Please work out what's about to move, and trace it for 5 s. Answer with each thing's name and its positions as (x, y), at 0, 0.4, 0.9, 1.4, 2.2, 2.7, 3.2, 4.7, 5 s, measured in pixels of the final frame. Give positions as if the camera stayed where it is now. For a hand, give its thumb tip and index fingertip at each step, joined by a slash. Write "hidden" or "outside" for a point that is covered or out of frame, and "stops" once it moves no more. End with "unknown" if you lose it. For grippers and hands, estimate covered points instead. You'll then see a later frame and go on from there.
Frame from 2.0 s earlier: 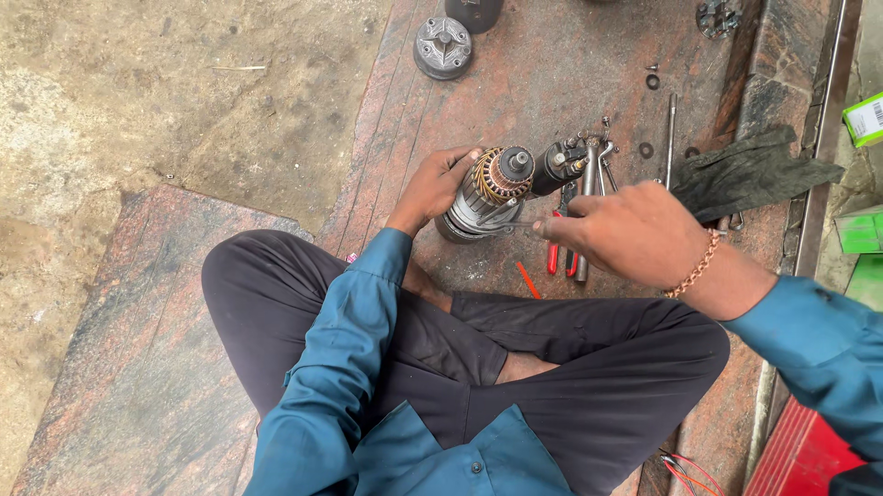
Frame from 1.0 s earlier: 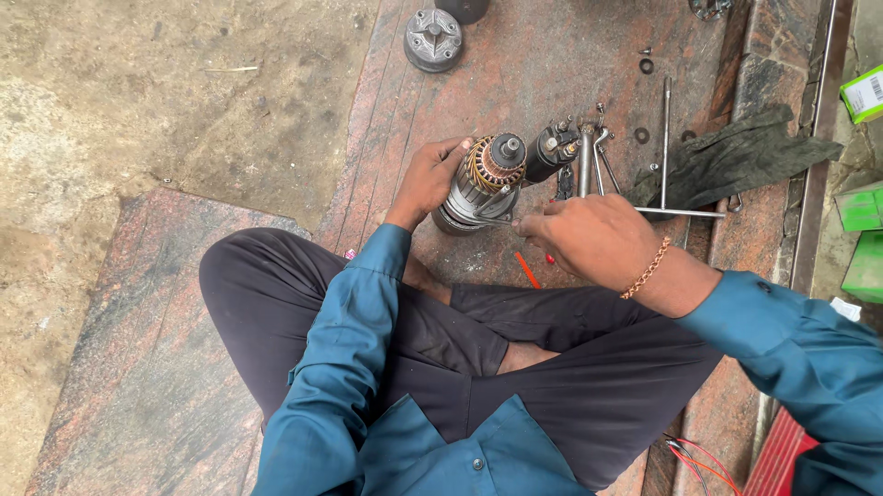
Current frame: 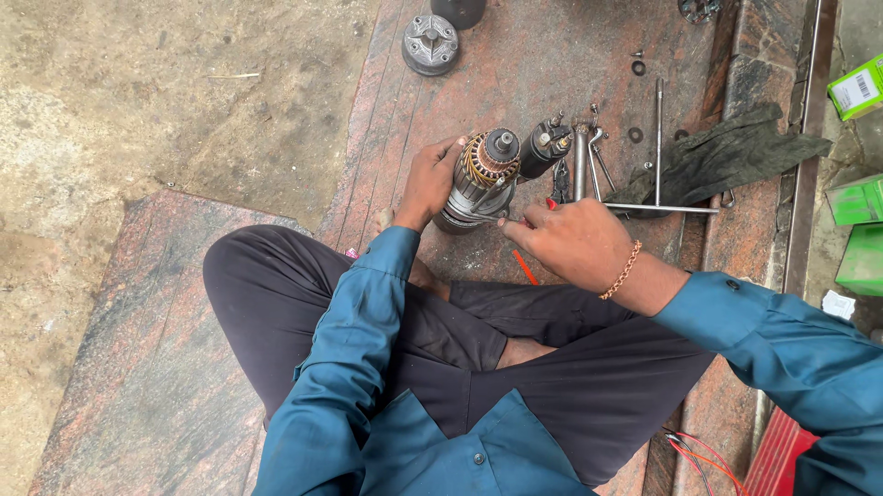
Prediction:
starter motor assembly with exposed armature: (486, 178) (482, 179) (483, 177) (474, 180) (470, 182) (484, 177) (483, 176) (466, 176) (467, 177)
red-handled screwdriver: (504, 223) (512, 216) (518, 213) (567, 205) (516, 189) (521, 194) (506, 246) (522, 184) (517, 203)
left hand: (463, 141)/(468, 142) (460, 143)/(467, 142) (462, 140)/(470, 142) (450, 147)/(462, 144) (444, 153)/(456, 147) (450, 150)/(453, 148) (446, 148)/(450, 147) (467, 152)/(472, 152) (464, 150)/(470, 150)
right hand: (534, 240)/(508, 222) (542, 237)/(522, 222) (532, 230)/(530, 217) (573, 224)/(564, 197) (523, 237)/(520, 177) (533, 218)/(526, 195) (509, 252)/(511, 236) (524, 208)/(522, 184) (521, 237)/(523, 206)

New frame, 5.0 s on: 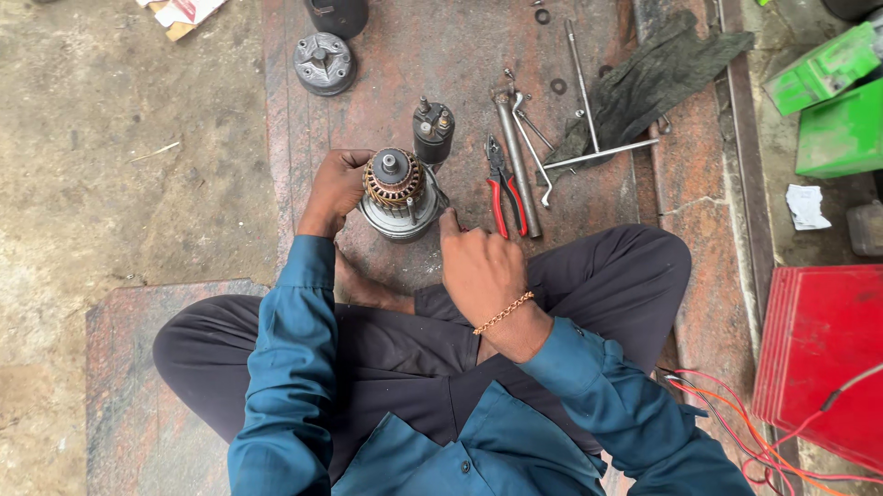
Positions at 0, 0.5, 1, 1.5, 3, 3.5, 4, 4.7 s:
starter motor assembly with exposed armature: (400, 190) (397, 189) (397, 188) (413, 176) (394, 187) stops
red-handled screwdriver: (446, 208) (440, 193) (451, 201) (462, 187) (485, 208) (449, 188) (446, 188) (439, 195)
left hand: (387, 166)/(394, 163) (384, 162)/(391, 162) (384, 163)/(391, 164) (396, 150)/(402, 153) (380, 162)/(388, 157) stops
right hand: (459, 241)/(453, 208) (451, 212)/(442, 192) (458, 215)/(456, 201) (468, 196)/(464, 180) (483, 224)/(482, 193) (454, 213)/(449, 185) (456, 215)/(450, 192) (446, 224)/(444, 207)

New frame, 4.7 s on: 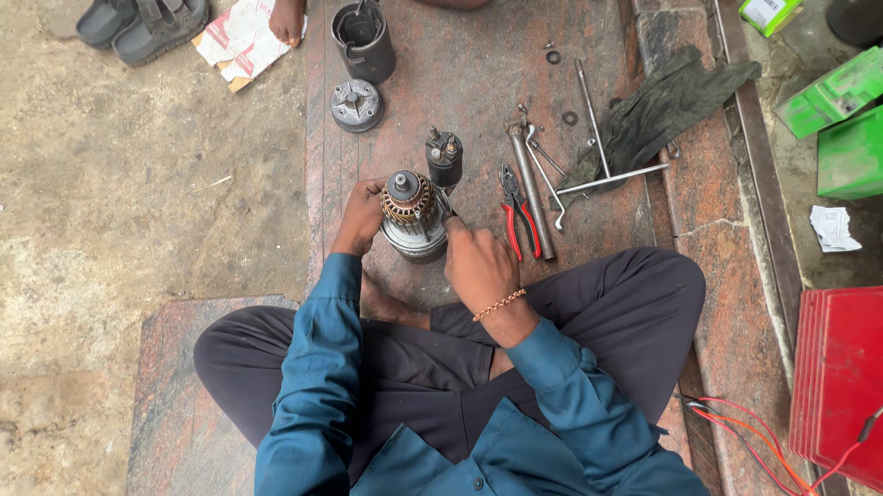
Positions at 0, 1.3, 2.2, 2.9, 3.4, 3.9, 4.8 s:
red-handled screwdriver: (450, 214) (499, 241) (476, 206) (462, 203) (463, 209) (470, 217) (463, 215)
left hand: (402, 191)/(412, 185) (454, 225)/(450, 209) (462, 218)/(456, 210) (466, 218)/(459, 212) (463, 223)/(457, 218) (461, 232)/(447, 231) (415, 250)/(406, 156)
right hand: (456, 240)/(454, 225) (497, 259)/(502, 231) (478, 209)/(479, 199) (474, 206)/(474, 198) (479, 223)/(476, 215) (481, 223)/(486, 218) (468, 221)/(470, 213)

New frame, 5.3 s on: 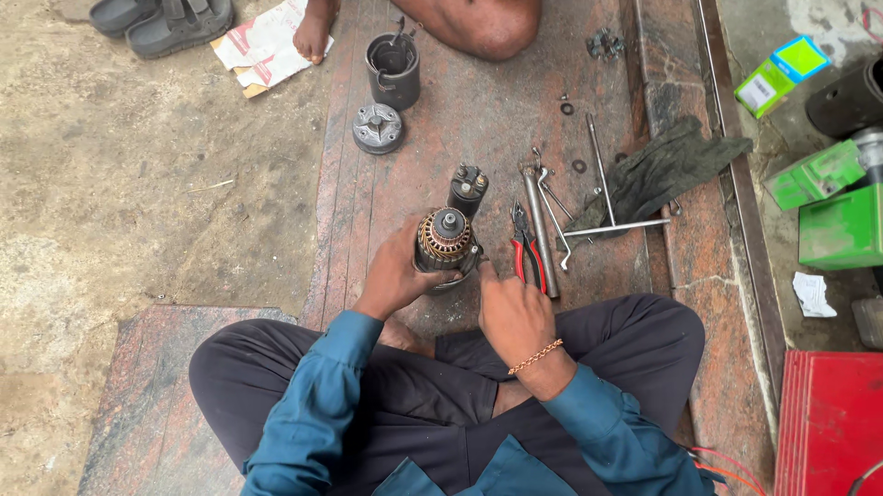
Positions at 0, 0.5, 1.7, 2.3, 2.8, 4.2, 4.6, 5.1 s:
starter motor assembly with exposed armature: (446, 241) (447, 247) (445, 255) (454, 250) (472, 252) (465, 247) (457, 249) (456, 250)
red-handled screwdriver: (483, 259) (500, 292) (517, 280) (629, 243) (607, 255) (619, 271) stops
left hand: (457, 276)/(433, 212) (473, 281)/(437, 221) (476, 301)/(428, 225) (477, 297)/(418, 214) (513, 293)/(431, 247) (381, 242)/(397, 234) (403, 304)/(409, 250) (376, 214)/(403, 232)
right hand: (494, 290)/(489, 263) (500, 317)/(502, 297) (518, 312)/(512, 287) (628, 247)/(629, 238) (612, 252)/(620, 238) (487, 300)/(498, 265) (547, 271)/(545, 256) (601, 229)/(605, 224)

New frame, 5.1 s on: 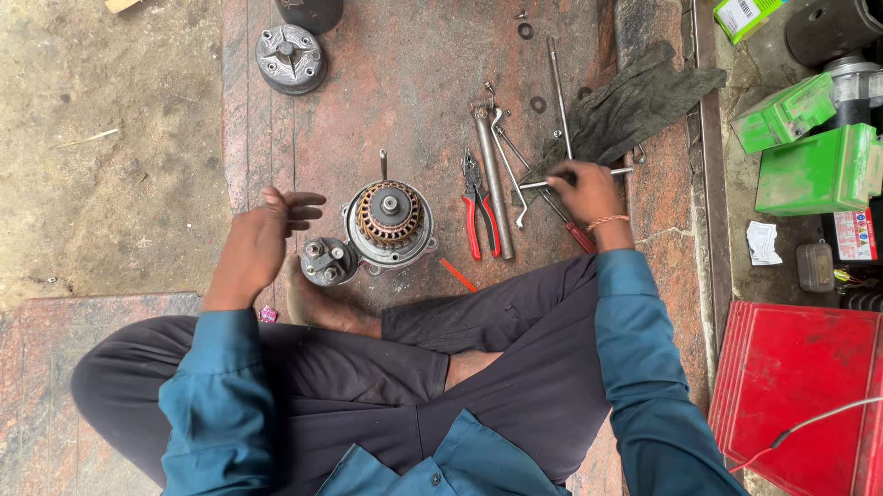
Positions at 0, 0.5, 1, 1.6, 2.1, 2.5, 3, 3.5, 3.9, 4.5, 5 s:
starter motor assembly with exposed armature: (385, 223) (393, 222) (408, 217) (414, 217) stops
long steel through bolt: (516, 152) hidden hidden (533, 214) (428, 256) (422, 261) (412, 273) (414, 263) (418, 257) (427, 253) (418, 263)
left hand: (277, 189)/(320, 203) (336, 194)/(341, 213) (350, 202)/(356, 218) (351, 202)/(355, 219) (351, 199)/(356, 220) (350, 199)/(355, 220) (354, 200)/(358, 220) stops
right hand: (552, 180)/(555, 174) (499, 133)/(507, 100) (521, 156)/(511, 130) (574, 174)/(606, 158) (447, 240)/(457, 229) (444, 240)/(449, 241) (429, 269)/(433, 259) (421, 244)/(439, 235) (434, 249)/(422, 229) (440, 249)/(438, 228) (432, 258)/(420, 234)

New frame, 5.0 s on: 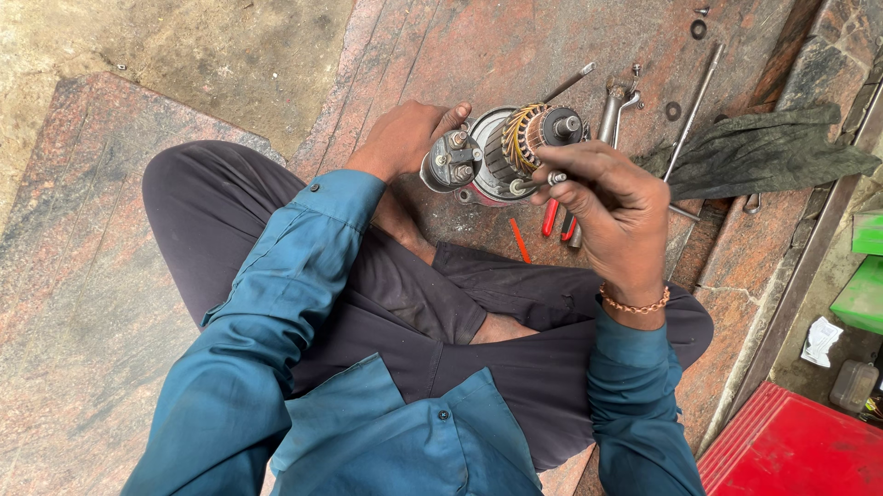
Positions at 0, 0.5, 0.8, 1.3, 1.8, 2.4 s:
left hand: (467, 109)/(455, 133) (468, 109)/(454, 132) (469, 109)/(455, 132) (466, 107)/(446, 135) (464, 106)/(447, 129) (396, 11)/(426, 37)

